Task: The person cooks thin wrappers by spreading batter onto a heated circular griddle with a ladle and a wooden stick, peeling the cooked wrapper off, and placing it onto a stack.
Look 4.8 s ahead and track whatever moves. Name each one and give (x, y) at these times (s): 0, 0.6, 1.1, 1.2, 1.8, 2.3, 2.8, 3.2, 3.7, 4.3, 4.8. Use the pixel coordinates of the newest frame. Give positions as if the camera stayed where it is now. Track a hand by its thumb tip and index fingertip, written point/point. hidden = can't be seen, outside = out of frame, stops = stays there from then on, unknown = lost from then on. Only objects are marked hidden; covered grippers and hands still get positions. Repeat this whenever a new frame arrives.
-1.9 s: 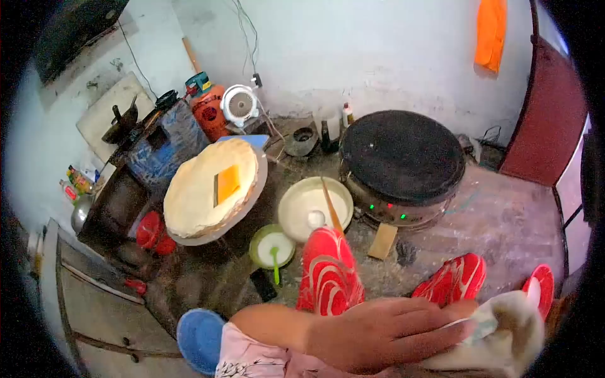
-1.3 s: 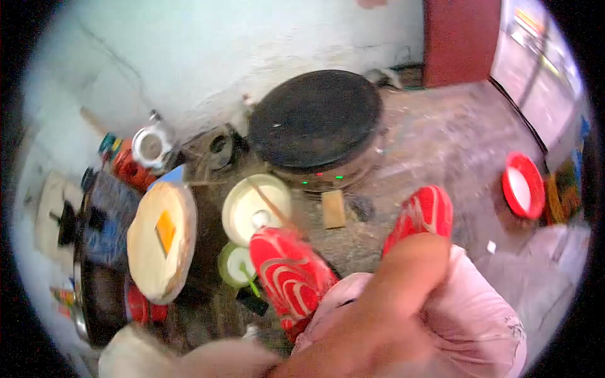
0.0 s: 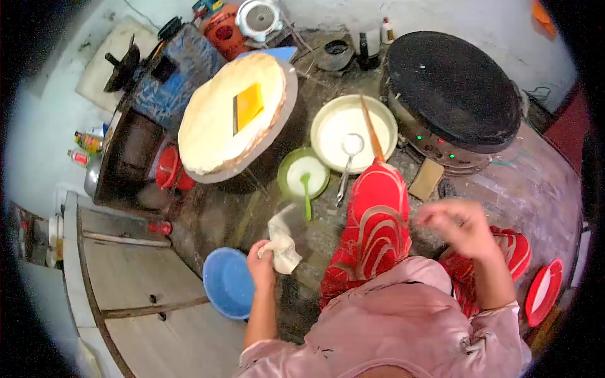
white cloth rag: (282, 244) (293, 255) stops
long flat wooden stick: (372, 129) (372, 129) (399, 98) (436, 84) (420, 115) (353, 129) (320, 158) (322, 161) (323, 145) (314, 161) (352, 139)
green plastic spoon: (306, 196) (306, 196) (306, 196) (306, 196) (306, 196) (305, 186) (308, 193) (306, 193) (297, 181) (309, 178) (315, 172)
left hand: (272, 251)/(270, 242) (310, 251)/(304, 246) (317, 242)/(315, 235) (319, 235)/(317, 228) (321, 223)/(319, 214) (321, 205)/(310, 195) (309, 204)/(311, 210) (307, 207)/(307, 210) (303, 204)/(302, 206) (313, 208)/(314, 211) (327, 187)/(318, 184)
right hand: (433, 223)/(424, 217) (387, 169)/(401, 165) (431, 137)/(430, 122) (460, 133)/(458, 112) (470, 156)/(465, 133) (404, 151)/(393, 139) (349, 160)/(351, 159) (353, 160)/(348, 159) (359, 149)/(349, 147) (344, 162)/(337, 163) (395, 154)/(390, 147)

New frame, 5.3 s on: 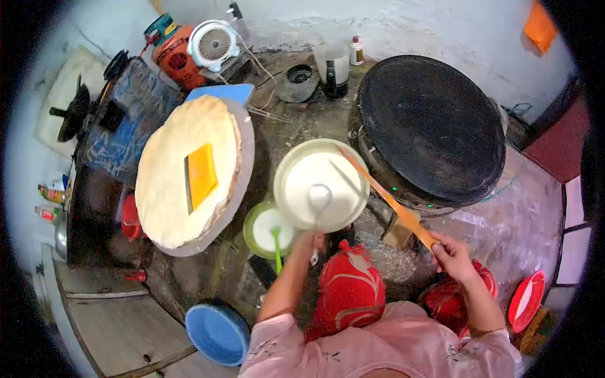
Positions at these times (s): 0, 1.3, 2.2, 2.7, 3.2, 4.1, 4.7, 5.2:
long flat wooden stick: (389, 199) (412, 188) (400, 197) (399, 197) (394, 216) (356, 220) (344, 216) (347, 219)
metal ladle: (318, 215) (300, 195) (319, 194) (328, 208) (320, 211) (312, 221) stops
left hand: (317, 225)/(321, 229) (302, 210)/(298, 212) (312, 211)/(308, 213) (322, 231)/(319, 230) (317, 227)/(323, 230) (313, 232)/(316, 237) stops
right hand: (434, 247)/(429, 235) (452, 247)/(449, 243) (447, 249)/(443, 244) (441, 247)/(438, 242) (431, 251)/(430, 233) (391, 246)/(388, 232) stops

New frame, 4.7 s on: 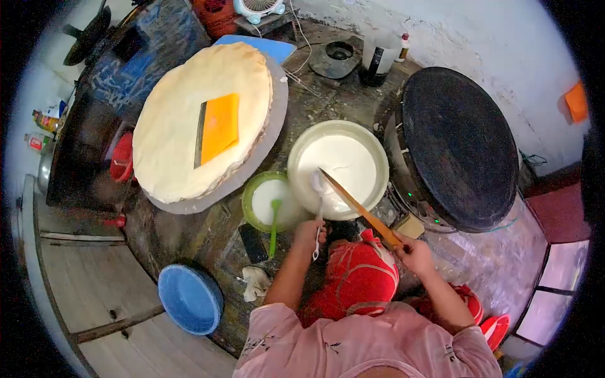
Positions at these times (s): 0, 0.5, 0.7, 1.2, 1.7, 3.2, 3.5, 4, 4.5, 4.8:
long flat wooden stick: (362, 210) (364, 214) (363, 213) (358, 210) (354, 209) (356, 208) (356, 209) (355, 208) (354, 196) (363, 202)
right hand: (398, 250)/(397, 235) (400, 248)/(400, 233) (397, 246)/(395, 231) (390, 242)/(389, 227) (388, 242)/(387, 227) (390, 239)/(389, 225) (390, 241)/(389, 226) (388, 240)/(386, 225) (392, 236)/(392, 220) (399, 234)/(398, 220)

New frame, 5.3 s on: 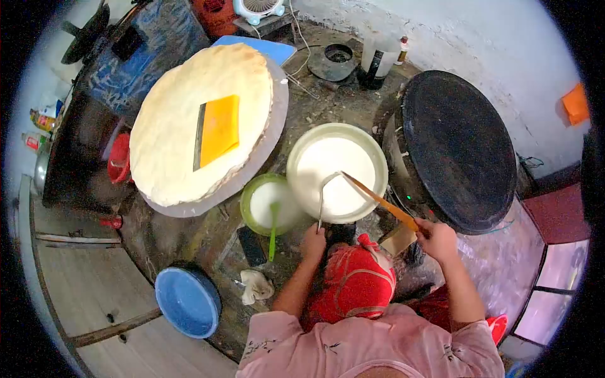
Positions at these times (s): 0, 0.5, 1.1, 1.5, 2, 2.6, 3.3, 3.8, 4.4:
long flat wooden stick: (383, 202) (384, 214) (333, 213) (307, 204) (400, 205) (420, 215) (423, 216) (424, 210) (423, 209)
metal ladle: (321, 198) (324, 202) (323, 200) (324, 196) (325, 192) (337, 195) (331, 198) (352, 193) (349, 201)
left hand: (323, 228)/(320, 228) (319, 234)/(312, 226) (326, 235)/(313, 221) (317, 233)/(313, 220) (318, 222)/(313, 223) (323, 224)/(319, 221) (321, 220)/(319, 221) (329, 220)/(326, 219) (339, 221)/(339, 226)
right hand: (421, 234)/(420, 219) (431, 242)/(427, 227) (390, 235)/(377, 218) (337, 218)/(338, 216) (431, 259)/(431, 250) (439, 273)/(439, 269) (444, 276)/(446, 271) stops

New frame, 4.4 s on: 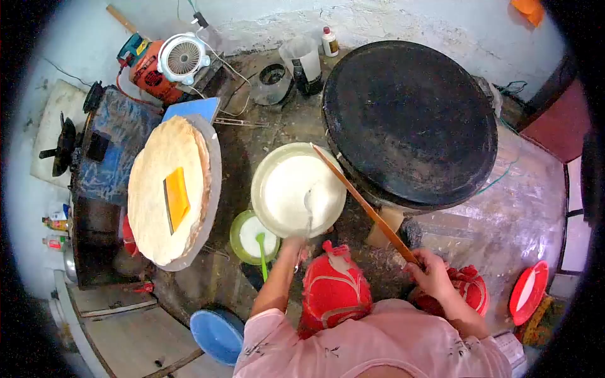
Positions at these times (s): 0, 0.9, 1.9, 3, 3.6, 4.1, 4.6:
long flat wooden stick: (366, 206) (368, 185) (408, 183) (419, 168) (398, 125) (405, 132) (385, 135)
metal ladle: (309, 215) (289, 205) (223, 143) (296, 76) (349, 120) (351, 116) (342, 61)
left hand: (304, 237)/(308, 240) (280, 237)/(285, 236) (208, 216)/(229, 199) (285, 115)/(297, 111) (357, 144)/(347, 132) (357, 140)/(350, 127) (336, 88)/(345, 78)
right hand: (410, 267)/(412, 258) (423, 253)/(420, 253) (453, 243)/(455, 232) (459, 225)/(461, 216) (438, 170)/(434, 154) (437, 171)/(433, 153) (432, 175)/(421, 155)

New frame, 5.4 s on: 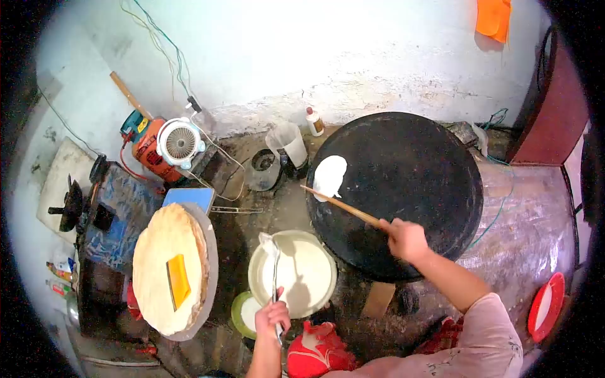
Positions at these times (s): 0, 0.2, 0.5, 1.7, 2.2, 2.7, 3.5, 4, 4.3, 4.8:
long flat wooden stick: (345, 207) (360, 194) (367, 176) (399, 156) (382, 174) (413, 147) (441, 157) (456, 150) (452, 149) (444, 167)
metal ladle: (275, 271) (279, 285) (281, 286) (284, 286) (283, 286) (282, 286) (278, 285) (261, 288) (289, 289) (292, 289)
left hand: (274, 300)/(280, 288) (278, 310)/(284, 299) (280, 310)/(286, 300) (281, 309)/(287, 300) (280, 310)/(284, 303) (278, 311)/(279, 304) (276, 311)/(281, 301) (263, 322)/(260, 323) (284, 324)/(279, 331) (291, 321)/(289, 328)
right hand: (393, 233)/(384, 217) (390, 224)/(384, 206) (394, 208)/(387, 193) (415, 195)/(413, 180) (409, 208)/(411, 188) (416, 187)/(421, 168) (446, 197)/(453, 184) (467, 173)/(465, 164) (464, 175)/(461, 169) (463, 189)/(459, 183)

